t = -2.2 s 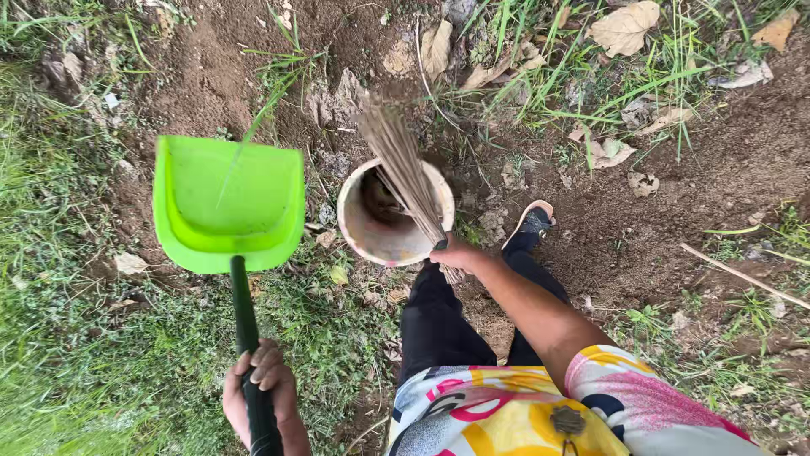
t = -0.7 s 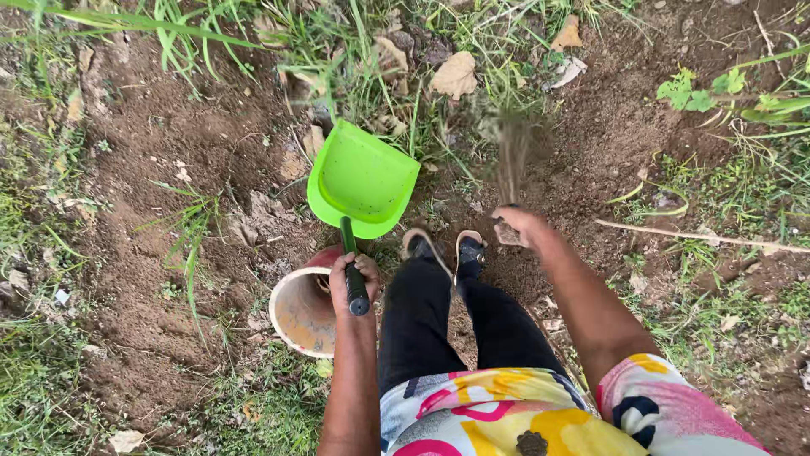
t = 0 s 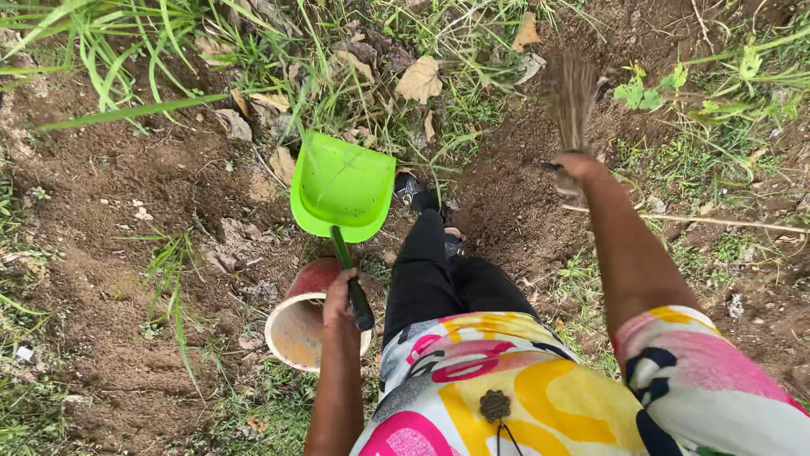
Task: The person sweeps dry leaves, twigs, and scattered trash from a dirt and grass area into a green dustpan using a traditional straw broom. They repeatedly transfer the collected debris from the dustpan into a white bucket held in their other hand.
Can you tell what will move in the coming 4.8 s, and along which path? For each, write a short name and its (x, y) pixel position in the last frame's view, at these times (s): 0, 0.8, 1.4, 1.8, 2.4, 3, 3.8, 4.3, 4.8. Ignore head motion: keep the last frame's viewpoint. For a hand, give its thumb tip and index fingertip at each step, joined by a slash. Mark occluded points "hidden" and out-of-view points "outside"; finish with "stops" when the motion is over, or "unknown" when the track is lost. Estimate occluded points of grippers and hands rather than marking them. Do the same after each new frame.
green dustpan with black handle: (342, 196) (412, 148) (490, 31) (443, 82) (453, 66) (416, 96) (412, 84) (404, 85) (406, 85)
straw hand broom: (573, 124) (664, 45) outside outside (629, 56) outside outside outside outside
left hand: (355, 268)/(358, 276) (431, 232)/(438, 241) (510, 147)/(510, 152) (469, 178)/(472, 185) (478, 162)/(481, 170) (453, 180)/(453, 185) (452, 143)/(455, 147) stops
right hand: (548, 162)/(546, 163) (656, 96)/(652, 95) (745, 43)/(730, 31) (583, 24)/outside (620, 94)/(624, 99) (605, 51)/(606, 52) outside outside outside

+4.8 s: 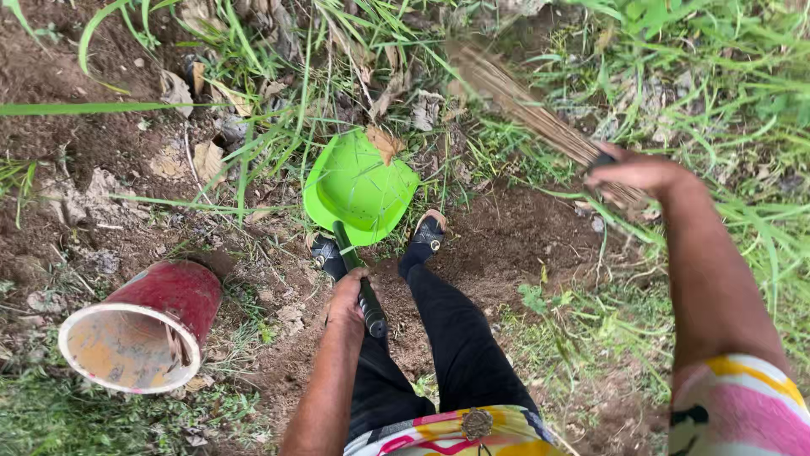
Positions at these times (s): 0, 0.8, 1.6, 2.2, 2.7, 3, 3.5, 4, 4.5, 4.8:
green dustpan with black handle: (359, 194) (339, 226) (304, 245) (223, 290) (161, 314) (181, 304) (166, 318) (34, 351) (53, 340) outside
straw hand broom: (547, 124) (397, 202) (449, 193) (288, 247) (347, 273) (397, 277) (371, 259) (274, 294) (252, 308) (254, 318)
pile of dry leaves and twigs: (405, 101) (280, 150) (270, 181) (167, 227) (70, 298) (70, 298) (70, 298) (29, 350) (70, 322) (217, 128)
left hand: (366, 267)/(367, 270) (346, 290)/(348, 294) (311, 314)/(313, 317) (255, 381)/(260, 380) (207, 391)/(214, 390) (225, 379)/(230, 378) (208, 394)/(213, 392) (159, 423)/(157, 420) (158, 409)/(158, 408) outside
right hand: (592, 189)/(604, 144) (473, 272)/(473, 220) (486, 260)/(489, 230) (326, 302)/(335, 259) (408, 361)/(419, 317) (390, 311)/(399, 308) (379, 302)/(393, 298) (333, 359)/(338, 320) (287, 349)/(295, 332) (306, 385)/(322, 325)

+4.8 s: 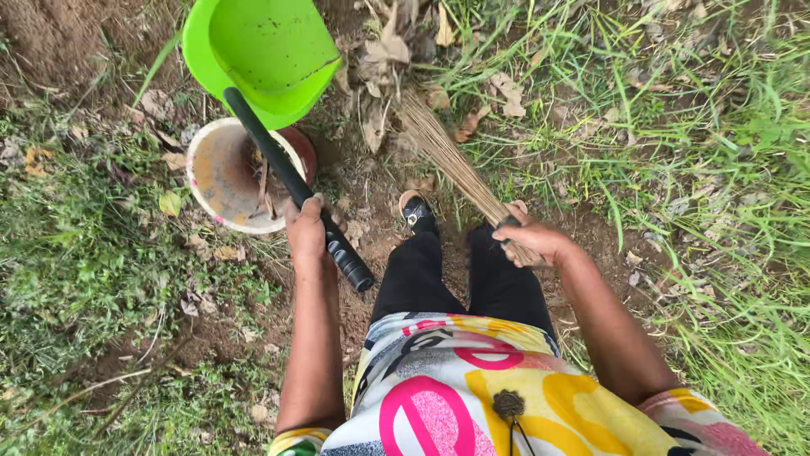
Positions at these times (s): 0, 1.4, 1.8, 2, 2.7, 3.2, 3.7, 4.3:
green dustpan with black handle: (259, 57) (562, 98) (612, 65) (608, 54) (614, 33) (565, 56) (534, 69) (527, 72)
straw hand broom: (464, 175) (730, 150) (805, 87) (773, 64) (744, 17) outside (721, 33) (608, 67)
left hand: (319, 200)/(312, 200) (503, 183)/(503, 188) (574, 136)/(572, 145) (578, 121)/(578, 127) (603, 100)/(600, 106) (551, 129)/(551, 135) (525, 126)/(524, 131) (523, 139)/(526, 145)
right hand: (496, 238)/(503, 208) (725, 227)/(752, 197) (805, 132)/outside (748, 104)/(741, 111) (741, 67)/(741, 57) (801, 2)/outside (804, 80)/(774, 49) (657, 112)/(645, 91)

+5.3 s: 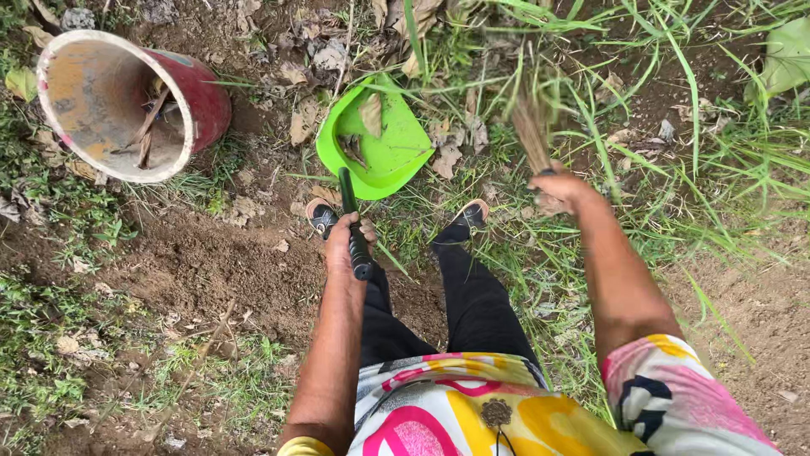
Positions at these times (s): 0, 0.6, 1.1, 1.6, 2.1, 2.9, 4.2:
green dustpan with black handle: (372, 143) (278, 150) (274, 135) (294, 153) (295, 160) (226, 166) (55, 116)
straw hand broom: (535, 142) (341, 160) (481, 197) (378, 217) (409, 184) (334, 169) (243, 234)
pile of dry leaves and twigs: (373, 38) (373, 38) (373, 38) (318, 80) (355, 92) (309, 74) (300, 55)
left hand: (354, 211)/(356, 216) (281, 229)/(286, 233) (291, 227)/(294, 232) (307, 231)/(310, 236) (312, 232)/(314, 238) (274, 255)/(275, 259) (181, 287)/(166, 267)
right hand: (525, 188)/(534, 168) (389, 234)/(394, 187) (477, 241)/(482, 243) (439, 307)/(447, 261) (433, 233)/(439, 224) (354, 228)/(366, 212) (284, 296)/(299, 265)

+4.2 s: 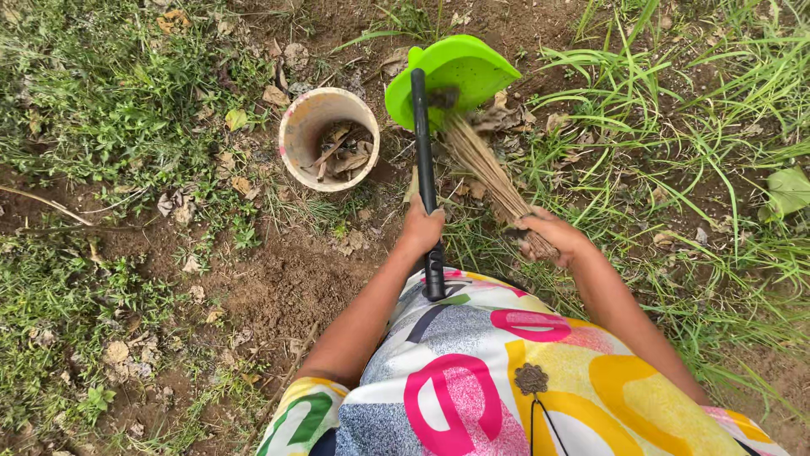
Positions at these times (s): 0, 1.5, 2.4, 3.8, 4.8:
green dustpan with black handle: (445, 86) (490, 127) (502, 130) (464, 146) (452, 155)
straw hand broom: (494, 180) (650, 184) (607, 153) (541, 141) (590, 188)
pile of dry leaves and twigs: (487, 117) (531, 101) (531, 101) (461, 116) (453, 147)
left hand: (439, 209)/(425, 199) (471, 180)/(471, 185) (496, 170)/(494, 175) (457, 198)/(457, 202) (463, 198)/(465, 203)
right hand: (518, 220)/(516, 212) (673, 225)/(683, 211) (610, 180)/(613, 178) (578, 183)/(580, 161) (590, 210)/(591, 213)

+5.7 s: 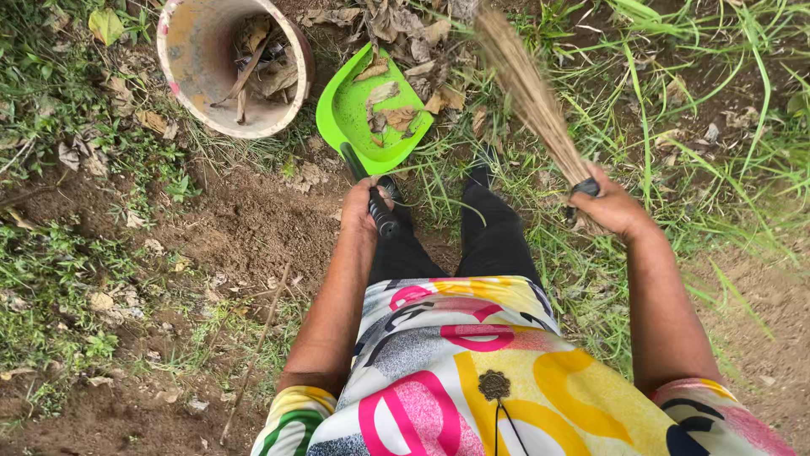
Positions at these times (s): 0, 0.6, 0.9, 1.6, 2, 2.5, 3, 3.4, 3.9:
green dustpan with black handle: (371, 117) (372, 139) (374, 141) (344, 143) (310, 160) (332, 158) (335, 164) (334, 154) (374, 165)
straw hand broom: (542, 117) (545, 217) (469, 169) (455, 154) (436, 181) (451, 160) (371, 136) (439, 39) outside
pile of dry leaves and twigs: (408, 44) (408, 44) (418, 64) (403, 81) (394, 91) (363, 76) (231, 95) stops
left hand: (373, 179)/(380, 179) (368, 204)/(369, 207) (364, 207)/(364, 212) (331, 224)/(330, 229) (319, 230)/(320, 236) (331, 220)/(335, 225) (351, 203)/(357, 206) (353, 208)/(360, 213) (395, 215)/(403, 219)
right hand: (572, 202)/(583, 161) (535, 255)/(537, 261) (472, 216)/(489, 197) (459, 204)/(479, 189) (431, 202)/(437, 209) (472, 220)/(482, 196) (424, 238)/(430, 203) (489, 124)/(494, 56) (430, 12)/outside

